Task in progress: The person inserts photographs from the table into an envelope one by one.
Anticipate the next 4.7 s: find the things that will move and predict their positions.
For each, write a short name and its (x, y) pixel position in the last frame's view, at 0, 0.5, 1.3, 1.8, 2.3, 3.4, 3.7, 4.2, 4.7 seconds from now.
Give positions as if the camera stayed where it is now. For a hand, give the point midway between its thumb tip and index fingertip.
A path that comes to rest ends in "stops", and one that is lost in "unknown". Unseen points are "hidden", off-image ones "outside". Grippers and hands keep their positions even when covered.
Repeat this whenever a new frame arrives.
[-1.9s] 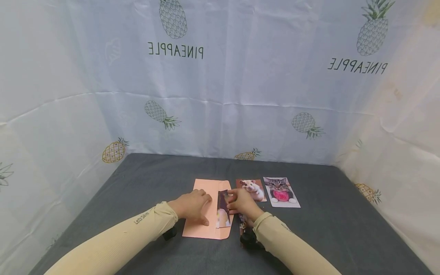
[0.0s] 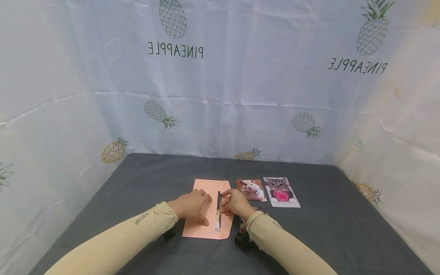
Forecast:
dark glossy photo: (243, 227) (243, 227) (243, 227) (243, 227) (243, 227) (243, 227) (258, 228) stops
right hand: (220, 206) (220, 206) (224, 194) (252, 182) (274, 195) (268, 216) stops

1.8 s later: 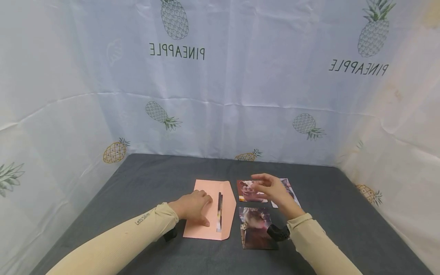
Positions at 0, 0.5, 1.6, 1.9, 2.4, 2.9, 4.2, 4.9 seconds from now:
dark glossy photo: (257, 228) (257, 228) (257, 228) (261, 230) (261, 229) (260, 230) (252, 204) (238, 201)
right hand: (253, 183) (275, 196) (269, 217) (268, 218) (269, 218) (269, 217) (266, 187) (250, 189)

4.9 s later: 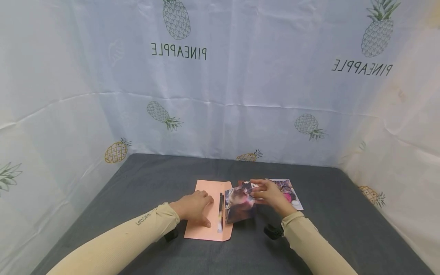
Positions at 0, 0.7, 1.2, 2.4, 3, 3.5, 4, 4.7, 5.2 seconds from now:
dark glossy photo: (241, 203) (239, 204) (237, 204) (235, 206) (234, 206) (232, 207) (231, 209) stops
right hand: (252, 190) (248, 190) (247, 190) (245, 193) (246, 198) (242, 199) (239, 201) (234, 204) (232, 205)

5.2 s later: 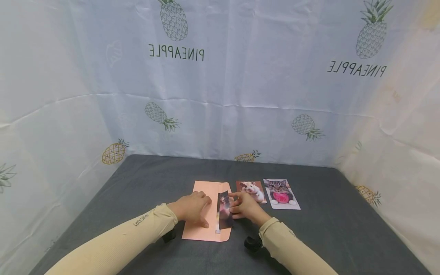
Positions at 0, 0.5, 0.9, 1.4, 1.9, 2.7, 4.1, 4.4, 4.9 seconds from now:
right hand: (229, 206) (227, 207) (225, 208) (223, 209) (222, 210) (222, 210) (221, 210) (221, 210) (228, 200)

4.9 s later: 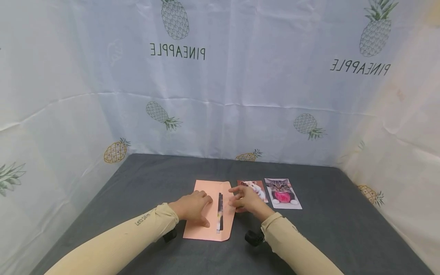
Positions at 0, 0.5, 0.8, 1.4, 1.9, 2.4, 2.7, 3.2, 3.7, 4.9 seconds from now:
photo of a cat with a pink heart: (283, 193) (283, 193) (283, 193) (283, 193) (283, 194) (283, 193) (285, 191) (287, 188) (275, 185) (244, 196)
right hand: (229, 199) (259, 184) (280, 182) (299, 193) (297, 200) (296, 202) (299, 199) (300, 190) (288, 186) (254, 197)

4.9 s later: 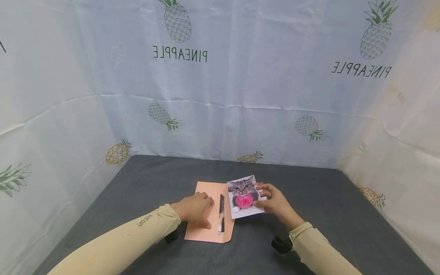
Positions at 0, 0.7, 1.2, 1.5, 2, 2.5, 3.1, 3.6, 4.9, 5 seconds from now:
photo of a cat with a pink heart: (245, 197) (241, 203) (240, 204) (239, 205) (237, 207) (234, 209) (233, 209) (232, 209) (228, 212) (227, 212)
right hand: (256, 199) (251, 203) (250, 204) (249, 205) (247, 206) (243, 209) (241, 206) (243, 204) (234, 210) (234, 211)

